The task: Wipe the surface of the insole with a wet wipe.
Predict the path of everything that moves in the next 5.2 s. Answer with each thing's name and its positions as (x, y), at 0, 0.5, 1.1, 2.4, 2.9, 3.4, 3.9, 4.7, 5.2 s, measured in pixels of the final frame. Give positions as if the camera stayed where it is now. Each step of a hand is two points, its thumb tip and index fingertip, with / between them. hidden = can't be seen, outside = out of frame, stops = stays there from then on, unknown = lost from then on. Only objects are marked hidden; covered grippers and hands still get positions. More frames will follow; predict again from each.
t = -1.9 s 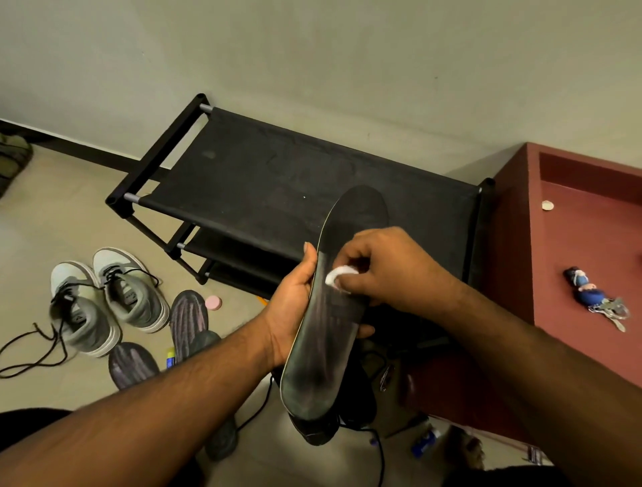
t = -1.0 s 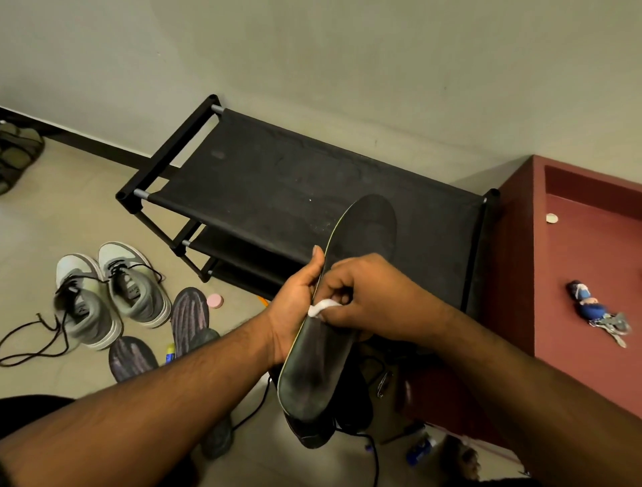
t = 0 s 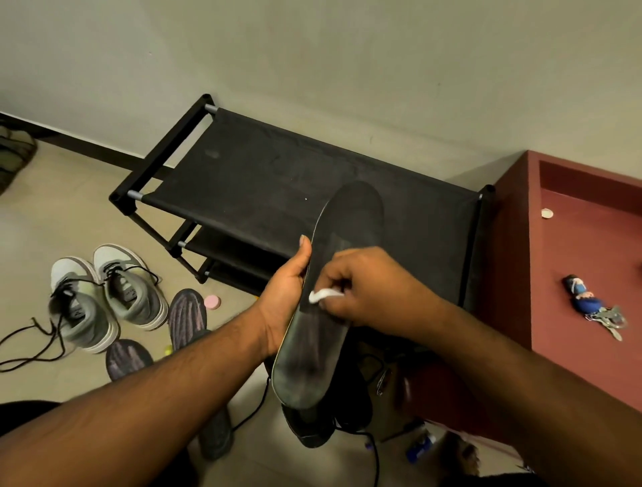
black insole: (326, 286) (323, 271) (340, 251) (332, 244) (328, 237) (318, 233) (316, 230) (305, 223) (296, 219)
white wet wipe: (323, 295) (310, 302) (312, 297) (298, 324) (301, 316) (305, 336) (316, 295) (303, 306) (314, 290)
left hand: (310, 235)/(358, 260) (307, 235)/(340, 253) (317, 232)/(351, 271) (312, 233)/(352, 260) (306, 226)/(350, 251) (296, 219)/(342, 241) (295, 218)/(341, 238) (281, 210)/(330, 231) (259, 198)/(324, 221)
right hand: (315, 298)/(316, 296) (302, 305)/(300, 304) (301, 299)/(301, 300) (289, 325)/(283, 327) (294, 320)/(289, 319) (306, 334)/(299, 332) (311, 296)/(312, 295) (297, 311)/(294, 309) (307, 290)/(310, 297)

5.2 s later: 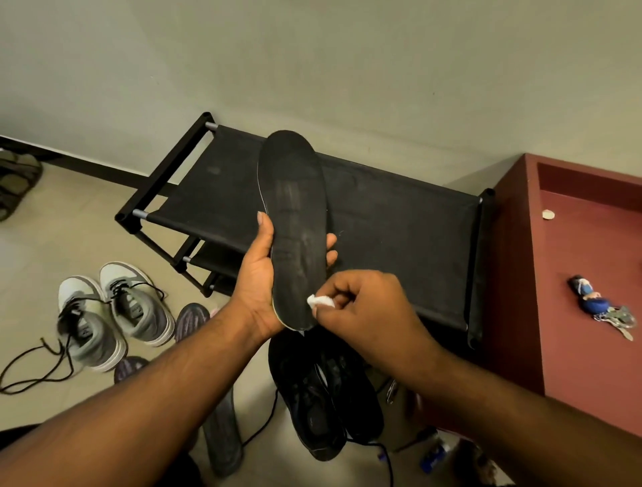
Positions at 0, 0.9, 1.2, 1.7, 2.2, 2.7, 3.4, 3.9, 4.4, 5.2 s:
black insole: (299, 231) (289, 236) (285, 241) (284, 237) (293, 233) (310, 232) (320, 235) (329, 234) (337, 238) (322, 234)
white wet wipe: (320, 301) (328, 299) (303, 319) (303, 319) (330, 291) (343, 279) (318, 285) (334, 273) (341, 267) (317, 291)
left hand: (262, 212)/(327, 232) (256, 218)/(327, 229) (254, 220)/(327, 231) (252, 217)/(323, 227) (263, 218)/(330, 227) (282, 218)/(348, 236) (300, 224)/(357, 246) (307, 226)/(365, 246) (313, 232)/(373, 258) (299, 221)/(356, 242)
right hand: (313, 301)/(316, 309) (328, 301)/(325, 302) (298, 320)/(298, 323) (298, 322)/(297, 323) (326, 291)/(323, 292) (337, 279)/(336, 278) (317, 287)/(311, 285) (334, 271)/(331, 269) (338, 265)/(337, 264) (314, 292)/(312, 289)

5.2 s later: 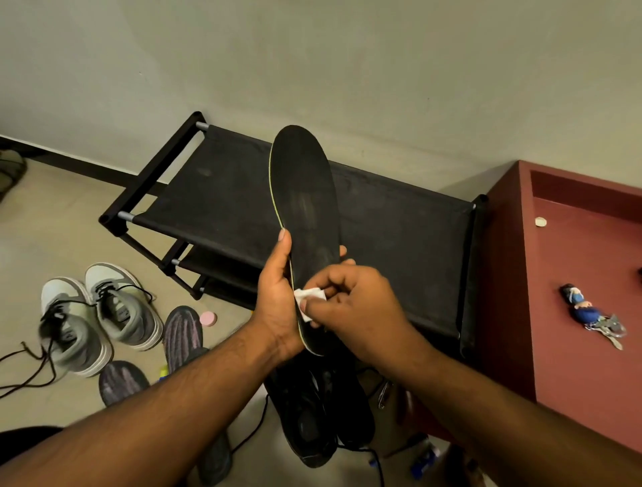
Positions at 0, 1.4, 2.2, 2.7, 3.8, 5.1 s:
black insole: (313, 241) (299, 236) (295, 236) (276, 253) (317, 294) (327, 327)
white wet wipe: (308, 300) (312, 303) (334, 292) (336, 298) (338, 278) (305, 291)
left hand: (290, 228)/(348, 250) (273, 220)/(333, 236) (268, 224)/(327, 233) (188, 191)/(281, 184) (254, 213)/(330, 227) (290, 236)/(345, 248)
right hand: (305, 301)/(302, 298) (309, 304)/(308, 301) (325, 292)/(324, 283) (330, 302)/(330, 295) (331, 276)/(334, 277) (299, 295)/(299, 291)

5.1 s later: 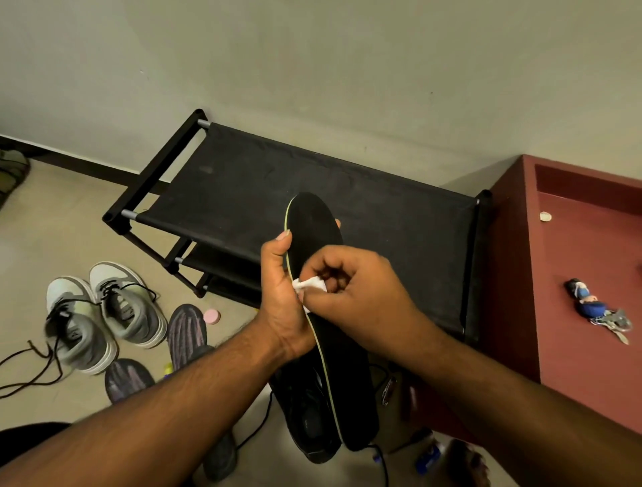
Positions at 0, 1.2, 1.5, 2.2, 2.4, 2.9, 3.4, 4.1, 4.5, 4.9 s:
black insole: (331, 323) (350, 326) (351, 329) (352, 338) (355, 345) (355, 352) (353, 357) (355, 359) (345, 339) (342, 338)
white wet wipe: (308, 287) (362, 261) (338, 272) (358, 257) (327, 274) (324, 276) (336, 281) (365, 246) (374, 262) (370, 273)
left hand: (293, 232)/(348, 244) (304, 224)/(346, 222) (299, 229)/(354, 228) (307, 233)/(363, 236) (306, 238)/(366, 257) (312, 241)/(368, 258) (321, 243)/(376, 259) (340, 245)/(391, 263) (304, 220)/(367, 232) (298, 218)/(359, 226)
right hand: (303, 291)/(302, 287) (353, 264)/(356, 263) (335, 269)/(335, 270) (349, 256)/(349, 255) (325, 271)/(323, 269) (322, 274)/(319, 272) (330, 282)/(323, 276) (361, 243)/(360, 240) (372, 259)/(372, 256) (365, 274)/(365, 269)

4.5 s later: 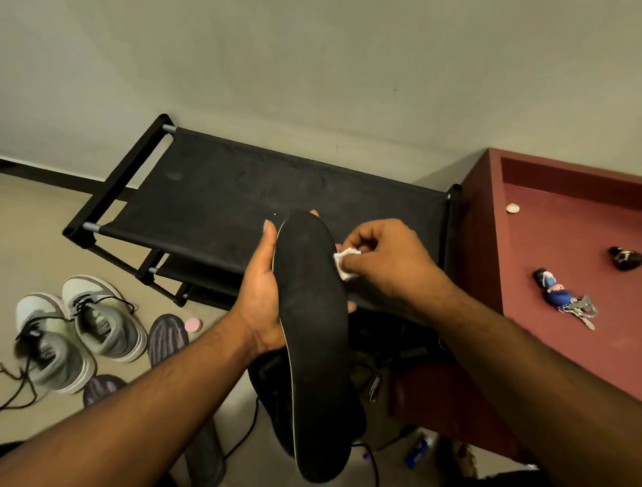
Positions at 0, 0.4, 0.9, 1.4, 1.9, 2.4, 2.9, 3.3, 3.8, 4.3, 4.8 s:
black insole: (317, 343) (316, 343) (310, 320) (313, 320) (320, 327) (329, 346) (304, 324) (292, 310) (236, 363) (230, 393) (240, 403)
white wet wipe: (345, 263) (341, 275) (344, 310) (334, 273) (335, 263) (332, 244) (294, 324) (312, 308) (276, 408) (243, 413) (241, 386)
left hand: (271, 225)/(335, 234) (265, 223)/(328, 228) (239, 213)/(305, 225) (239, 216)/(302, 225) (263, 225)/(323, 237) (291, 238)/(348, 247) (241, 214)/(292, 216) (232, 204)/(283, 221) (176, 283)/(226, 277) (222, 375)/(217, 375) (215, 373)/(207, 398)
right hand: (343, 260)/(342, 258) (336, 276)/(335, 271) (339, 312)/(336, 307) (332, 272)/(329, 269) (330, 258)/(330, 261) (326, 244)/(321, 241) (300, 319)/(279, 323) (316, 310)/(299, 310) (274, 423)/(269, 410) (243, 419)/(237, 415) (239, 391)/(234, 387)

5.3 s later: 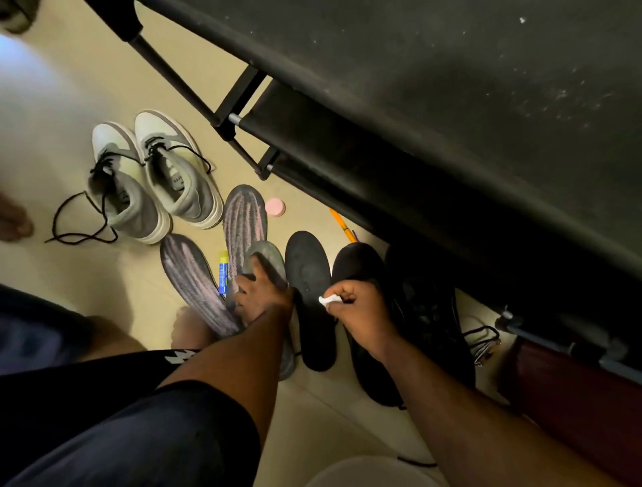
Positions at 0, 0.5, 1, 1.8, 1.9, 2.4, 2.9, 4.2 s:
white wet wipe: (330, 299) (389, 331) hidden hidden outside outside outside outside
grey-green streaked insole: (271, 306) hidden hidden outside outside outside outside outside
left hand: (295, 289)/(250, 257) (376, 323)/(290, 256) unknown
right hand: (327, 305)/(322, 296) (375, 334)/(381, 321) unknown

